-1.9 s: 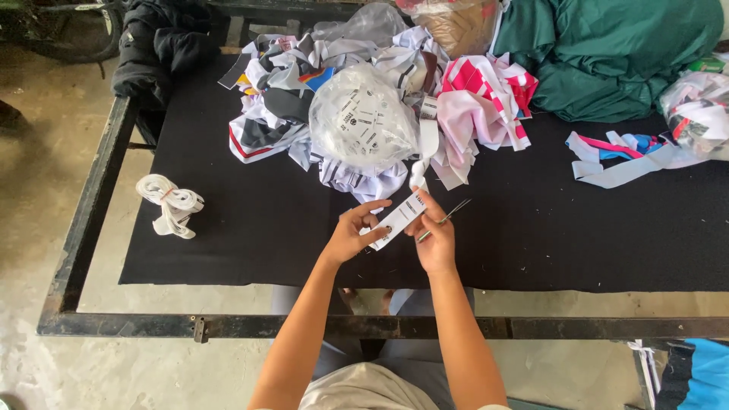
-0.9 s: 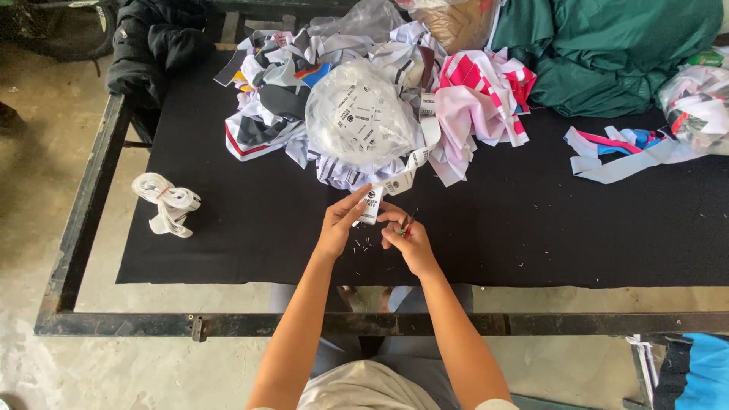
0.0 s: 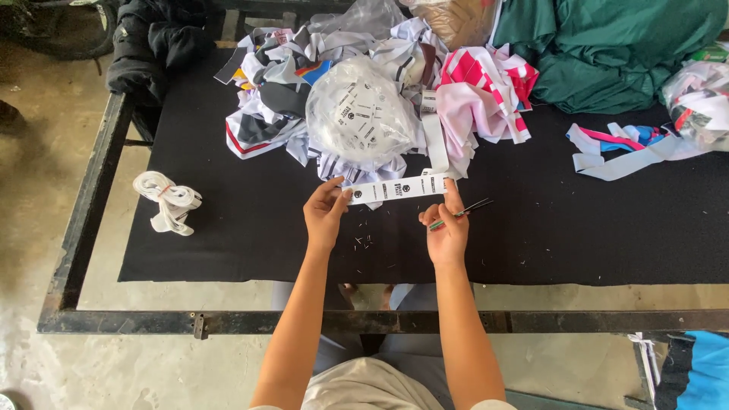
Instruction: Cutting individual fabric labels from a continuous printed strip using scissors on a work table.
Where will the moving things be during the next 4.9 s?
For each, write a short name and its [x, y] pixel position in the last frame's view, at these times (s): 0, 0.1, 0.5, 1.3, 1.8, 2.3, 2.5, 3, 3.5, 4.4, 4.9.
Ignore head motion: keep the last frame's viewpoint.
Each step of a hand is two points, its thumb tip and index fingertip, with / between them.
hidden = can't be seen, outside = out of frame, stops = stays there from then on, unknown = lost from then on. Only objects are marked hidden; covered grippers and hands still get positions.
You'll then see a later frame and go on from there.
small thread snips: [460, 213] [460, 213] [409, 219] [401, 224] [441, 210] [420, 218] [421, 216] [407, 218] [409, 206] [395, 213] [396, 210]
left hand: [349, 192]/[342, 178] [350, 193]/[342, 178] [350, 193]/[346, 180] [359, 197]/[357, 186] [373, 206]/[369, 186] [381, 215]/[384, 207] [377, 208]/[380, 201] [366, 202]/[366, 187] [364, 204]/[356, 180] [382, 215]/[378, 192] [388, 224]/[389, 201]
right hand: [439, 209]/[447, 184] [439, 207]/[450, 184] [394, 218]/[399, 196] [378, 231]/[379, 198] [418, 208]/[421, 186] [406, 211]/[402, 198] [410, 207]/[405, 198] [389, 219]/[388, 212] [403, 213]/[398, 211] [401, 209]/[398, 221] [397, 210]/[396, 223]

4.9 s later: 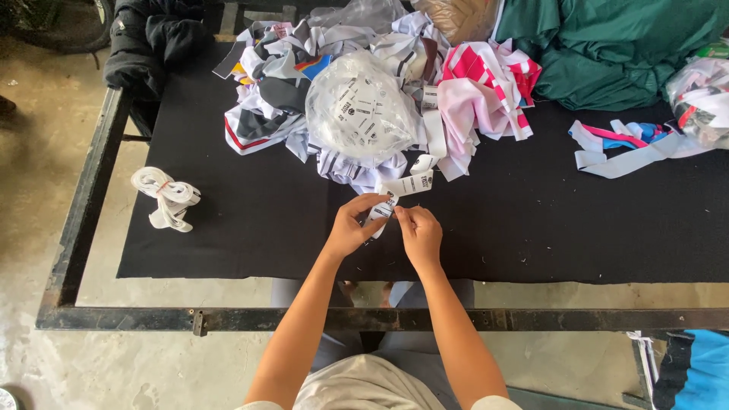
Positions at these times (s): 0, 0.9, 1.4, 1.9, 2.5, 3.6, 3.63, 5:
small thread snips: [395, 207] [395, 208] [395, 208] [395, 208] [395, 208] [395, 207] [395, 207] [412, 209]

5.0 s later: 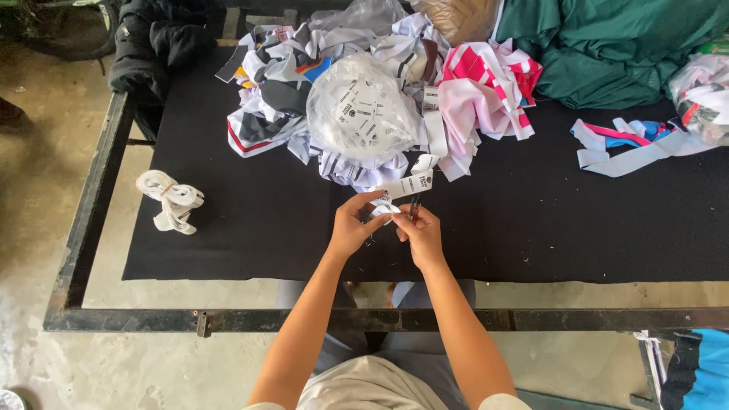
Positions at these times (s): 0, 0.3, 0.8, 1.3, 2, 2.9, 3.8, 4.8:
white printed label strip: [411, 184] [413, 185] [416, 184] [416, 184] [414, 182] [412, 186] [416, 184] [421, 168]
small thread snips: [413, 210] [423, 206] [435, 203] [434, 202] [425, 204] [425, 206] [433, 211] [437, 188]
single white printed label: [385, 210] [389, 209] [399, 211] [398, 207] [390, 204] [408, 205] [389, 206] [396, 169]
left hand: [391, 216]/[382, 193] [391, 215]/[386, 200] [394, 221]/[390, 206] [386, 212]/[380, 193] [377, 204]/[368, 192] [372, 197]/[375, 197] [373, 199]/[371, 200] [361, 190]/[360, 195]
right hand: [393, 216]/[399, 211] [398, 213]/[402, 208] [413, 204]/[418, 203] [410, 205]/[415, 201] [404, 209]/[410, 206] [404, 207]/[408, 205] [402, 211]/[408, 196] [407, 186]/[411, 186]

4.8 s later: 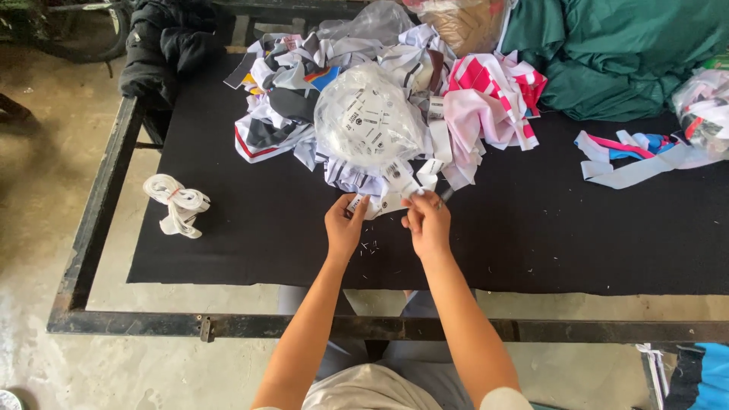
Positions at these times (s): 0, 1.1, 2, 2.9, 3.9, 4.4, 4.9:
white printed label strip: [426, 178] [381, 204] [415, 198] [414, 200] [411, 180] [409, 186] [399, 201]
small thread snips: [442, 198] hidden hidden [440, 224] [434, 221] [444, 222] [441, 221]
single white printed label: [401, 179] [356, 116] hidden hidden hidden hidden hidden
left hand: [366, 199]/[365, 204] [366, 201]/[366, 206] [360, 196]/[366, 203] [370, 204]/[368, 198] [374, 213]/[388, 217] [396, 230]/[403, 230] [401, 226]/[393, 207]
right hand: [412, 195]/[416, 195] [373, 120]/[368, 119] [378, 238]/[383, 202] [415, 218]/[417, 195] [411, 220]/[413, 193] [421, 215]/[415, 199] [414, 218]/[409, 200]

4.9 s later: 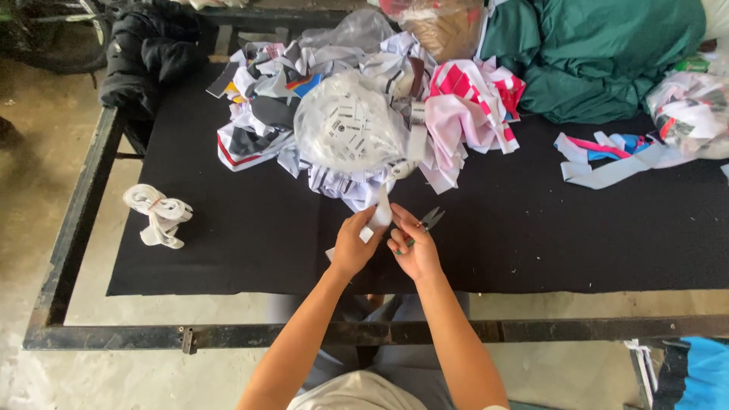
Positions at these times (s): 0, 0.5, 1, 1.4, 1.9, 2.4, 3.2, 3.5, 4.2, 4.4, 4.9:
white printed label strip: [384, 205] [403, 178] [406, 186] [401, 192] [405, 194] [402, 200] [402, 209] [400, 209] [398, 199] stops
small thread snips: [426, 223] [429, 224] [429, 226] [424, 225] [412, 228] [416, 231] [410, 235] [430, 227] [421, 226] [411, 234] [423, 225]
left hand: [387, 230]/[378, 211] [356, 214]/[366, 215] [374, 222]/[379, 217] [382, 228]/[376, 205] [380, 228]/[374, 203] [364, 215]/[363, 211] [370, 220]/[367, 207] [364, 218]/[355, 201] [355, 210]/[349, 204] [355, 207]/[349, 202] [366, 215]/[359, 208]
right hand: [399, 221]/[394, 203] [403, 221]/[399, 202] [403, 224]/[398, 203] [401, 222]/[394, 206] [393, 224]/[386, 206] [402, 222]/[409, 193] [393, 224]/[391, 200] [414, 219]/[417, 195] [414, 218]/[427, 187] [402, 222]/[410, 194] [399, 223]/[400, 197]

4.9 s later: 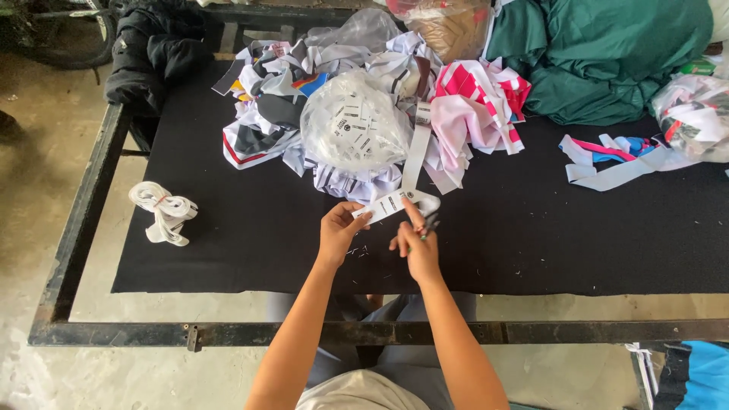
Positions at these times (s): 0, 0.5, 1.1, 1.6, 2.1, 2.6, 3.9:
white printed label strip: [401, 198] [408, 196] [401, 207] [403, 209] [402, 211] [401, 211] [407, 214]
small thread snips: [427, 227] [447, 227] [426, 229] [408, 232] [409, 231] [409, 228] [431, 223]
left hand: [370, 216]/[364, 208] [365, 213]/[358, 207] [369, 221]/[363, 212] [383, 229]/[376, 205] [383, 232]/[379, 209] [382, 230]/[380, 210] [390, 240]/[395, 234]
right hand: [403, 224]/[405, 198] [425, 219]/[431, 194] [403, 224]/[401, 200] [390, 231]/[386, 214] [388, 230]/[385, 210] [387, 229]/[385, 209] [411, 219]/[416, 198]

